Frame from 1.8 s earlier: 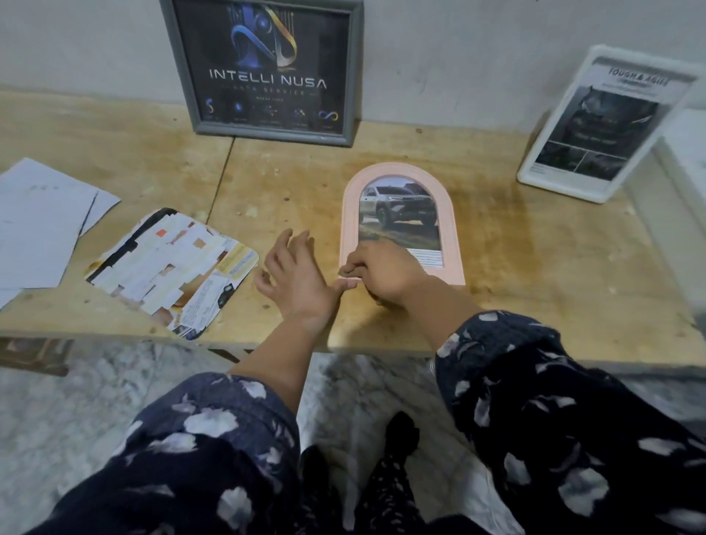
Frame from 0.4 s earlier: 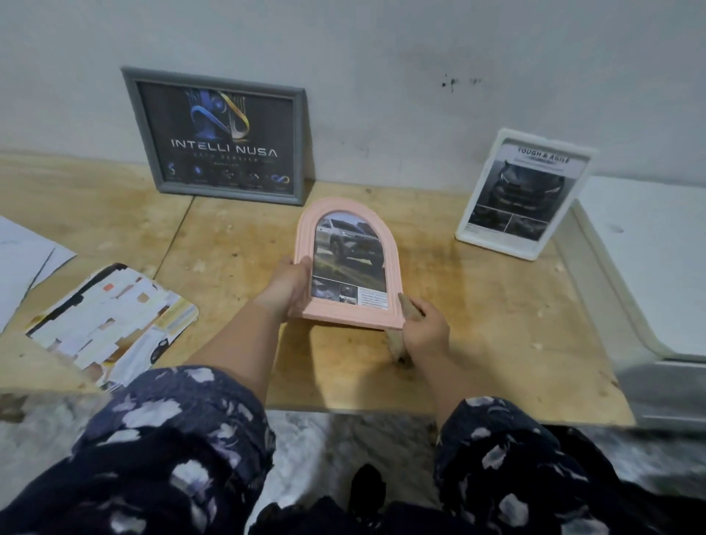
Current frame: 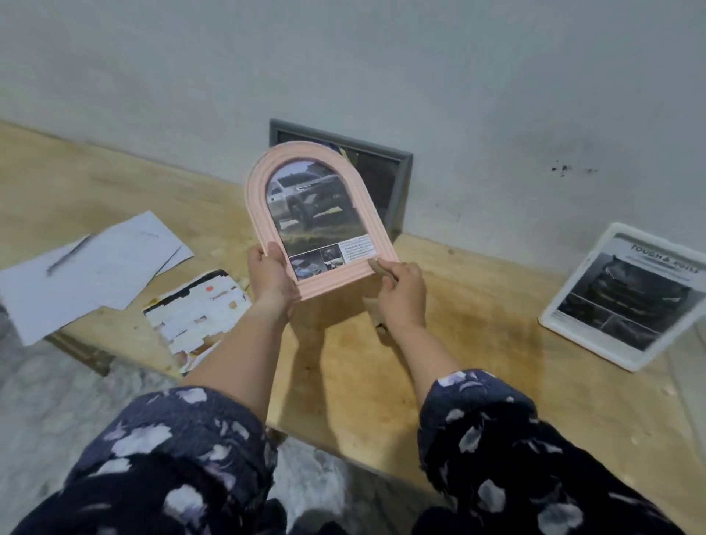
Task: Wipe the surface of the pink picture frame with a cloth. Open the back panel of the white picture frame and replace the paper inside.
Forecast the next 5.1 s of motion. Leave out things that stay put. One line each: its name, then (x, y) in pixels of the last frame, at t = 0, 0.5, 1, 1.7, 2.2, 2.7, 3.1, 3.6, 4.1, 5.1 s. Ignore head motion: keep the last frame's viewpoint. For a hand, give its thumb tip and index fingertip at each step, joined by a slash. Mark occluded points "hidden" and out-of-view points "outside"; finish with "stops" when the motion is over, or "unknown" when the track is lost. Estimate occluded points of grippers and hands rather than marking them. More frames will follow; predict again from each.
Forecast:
pink arched picture frame: (318, 218) (142, 135) (137, 136) (293, 121) (467, 182) (478, 214) (466, 210) stops
olive-brown cloth: (378, 318) (243, 278) (223, 252) (238, 245) stops
white picture frame: (629, 296) (629, 296) (629, 296) (629, 296) (629, 296) (629, 296) (629, 296) (629, 296) (615, 292) (452, 284)
car brochure paper: (629, 297) (629, 297) (629, 297) (629, 297) (629, 297) (629, 297) (629, 297) (629, 297) (616, 290) hidden
left hand: (269, 247)/(278, 251) (93, 177)/(104, 176) (92, 168)/(97, 169) (246, 138)/(248, 141) (408, 189)/(417, 189) (429, 216)/(434, 211) (429, 222)/(407, 213) (520, 256)/(504, 232) (576, 242)/(566, 262) (414, 222)/(413, 235)
right hand: (391, 278)/(377, 262) (244, 251)/(235, 249) (225, 228)/(221, 236) (356, 146)/(348, 140) (525, 224)/(525, 207) (503, 266)/(518, 232) (496, 259)/(514, 226) (601, 318)/(591, 303) (651, 337)/(675, 319) (490, 289)/(470, 260)

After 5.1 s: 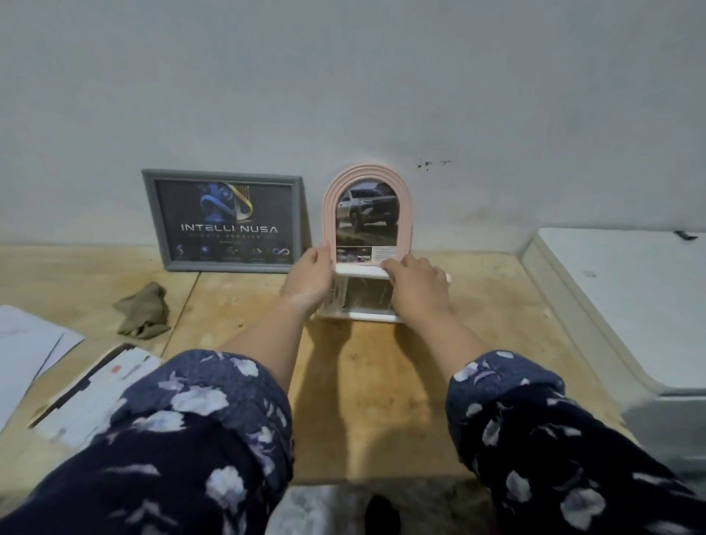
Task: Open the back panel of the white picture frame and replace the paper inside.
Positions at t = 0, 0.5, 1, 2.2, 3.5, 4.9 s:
white picture frame: (373, 287) (370, 354) (368, 364) (367, 371) stops
brown back panel with stand: (366, 296) (367, 356) (366, 364) stops
left hand: (323, 241)/(327, 253) (329, 351)/(326, 353) (328, 362)/(320, 352) (348, 342)/(320, 330) (331, 335)/(320, 324) (319, 361)/(309, 342)
right hand: (404, 282)/(381, 261) (382, 385)/(371, 366) (411, 392)/(402, 367) (429, 381)/(416, 354) (426, 368)/(416, 356) (422, 369)/(422, 358)

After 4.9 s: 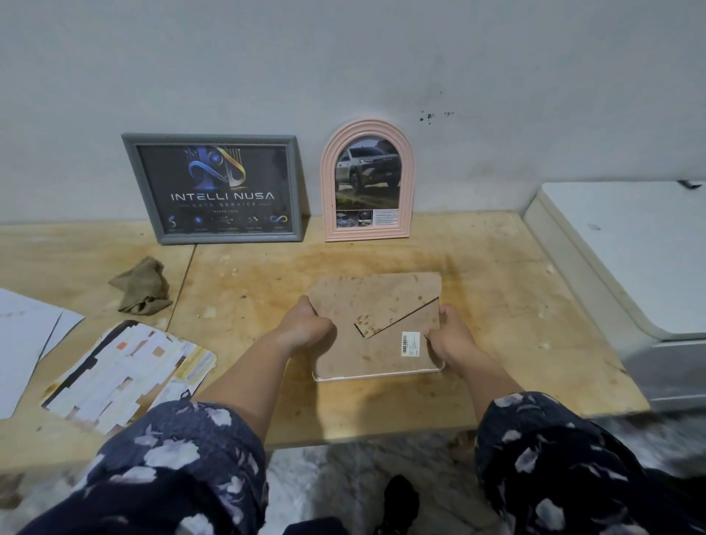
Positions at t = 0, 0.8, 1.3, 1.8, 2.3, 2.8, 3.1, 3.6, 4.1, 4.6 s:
brown back panel with stand: (375, 324) (434, 297) (487, 301) (498, 300) stops
car brochure paper: hidden (380, 330) (380, 330) (380, 330) (380, 330) (380, 330) (373, 332) (375, 332) (365, 313) (249, 314)
left hand: (328, 325)/(317, 307) (395, 293)/(377, 269) (466, 302)/(454, 283) (456, 297)/(449, 283) (360, 314)/(340, 298) (340, 339)/(314, 302) (341, 340)/(319, 310) (330, 325)/(329, 303) (319, 297)/(319, 297) (184, 318)/(158, 309)
right hand: (431, 327)/(431, 317) (504, 301)/(506, 284) (534, 310)/(534, 290) (535, 315)/(529, 293) (424, 317)/(428, 299) (396, 328)/(420, 293) (395, 328)/(421, 289) (394, 330)/(422, 292) (396, 308)/(416, 302) (300, 295)/(295, 301)

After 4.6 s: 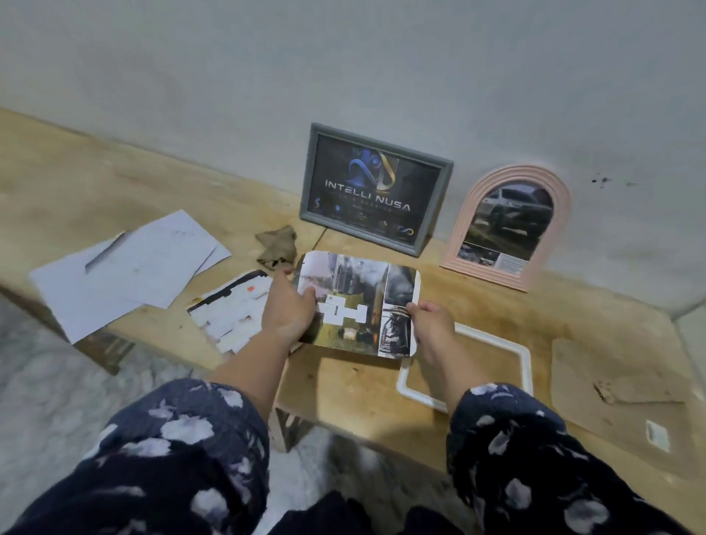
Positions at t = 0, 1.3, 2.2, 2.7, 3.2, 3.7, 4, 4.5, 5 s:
car brochure paper: (355, 304) (177, 279) (165, 265) stops
printed paper with white patches: (235, 312) (235, 312) (264, 329) (310, 304) (452, 365) (460, 369) (460, 368) (462, 369) (455, 364)
left hand: (309, 287)/(291, 272) (136, 273)/(130, 256) (240, 305)/(230, 276) (273, 286)/(275, 284) (401, 352)/(399, 329) (429, 379)/(420, 344) (431, 376)/(421, 340) (449, 370)/(446, 344) (561, 385)/(557, 364)
right hand: (408, 305)/(402, 309) (208, 273)/(217, 259) (272, 315)/(294, 290) (343, 318)/(384, 298) (504, 385)/(510, 364) (508, 406)/(521, 380) (504, 403)/(519, 381) (522, 410)/(532, 397) (649, 454)/(658, 433)

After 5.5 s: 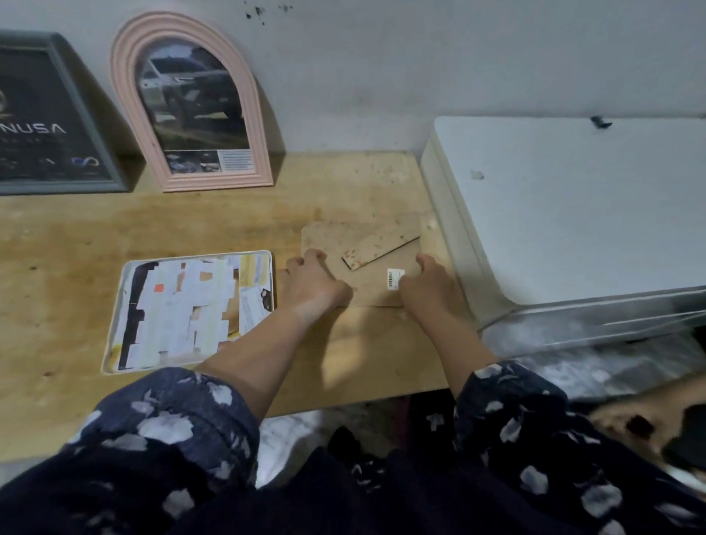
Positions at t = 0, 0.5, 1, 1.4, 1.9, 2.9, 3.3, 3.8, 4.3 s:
brown back panel with stand: (364, 263) (341, 250) (225, 274) (212, 290) (216, 296) (216, 305) stops
left hand: (342, 286)/(322, 255) (296, 268)/(268, 231) (162, 309)/(114, 261) (141, 327)/(99, 291) (150, 332)/(114, 306) (157, 340)/(117, 300) (157, 347)/(139, 284) (136, 364)/(139, 274) (134, 370)/(156, 270)
right hand: (409, 282)/(418, 255) (388, 225)/(397, 236) (260, 251)/(285, 254) (250, 305)/(261, 268) (269, 324)/(268, 286) (275, 332)/(259, 310) (275, 336)/(259, 311) (263, 320)/(250, 273) (259, 328)/(250, 275)

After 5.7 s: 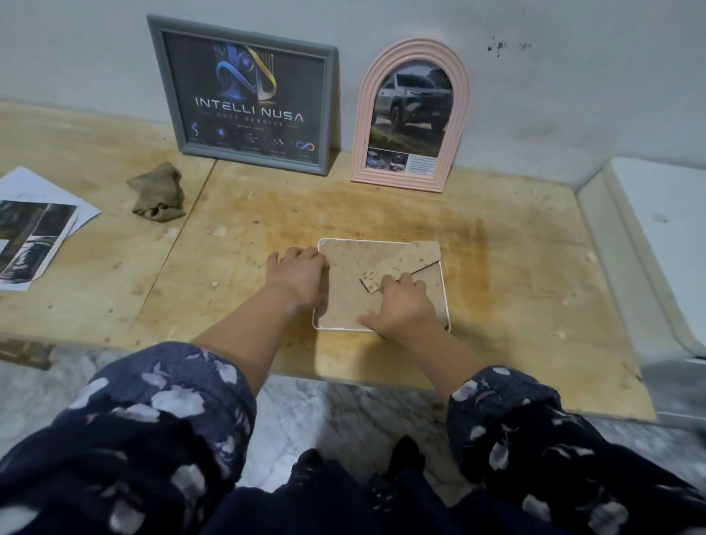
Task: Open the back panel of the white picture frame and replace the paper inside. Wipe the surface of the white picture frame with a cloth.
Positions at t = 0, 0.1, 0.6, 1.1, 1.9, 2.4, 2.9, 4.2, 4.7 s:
olive-brown cloth: (157, 192) (157, 192) (157, 192) (157, 192) (157, 192) (157, 192) (157, 192) (170, 195) (300, 228)
white picture frame: (381, 285) (380, 284) (380, 285) (382, 287) (395, 225) (411, 199) (287, 199) (57, 217) (220, 232)
brown back panel with stand: (381, 283) (380, 283) (380, 284) (382, 286) (394, 217) hidden hidden hidden hidden
printed paper with white patches: hidden hidden hidden hidden hidden hidden (287, 200) (56, 216) (220, 232)
left hand: (322, 297)/(323, 264) (324, 294)/(324, 262) (322, 292)/(325, 260) (324, 290)/(325, 263) (322, 217)/(330, 206) (322, 195)/(307, 179) (212, 201)/(248, 215) outside (171, 229)/(197, 229)
right hand: (359, 313)/(385, 284) (352, 319)/(374, 280) (355, 319)/(360, 290) (360, 328)/(359, 334) (367, 248)/(365, 225) (390, 191)/(376, 173) (317, 150)/(312, 136) (170, 192)/(175, 183) (277, 196)/(295, 198)

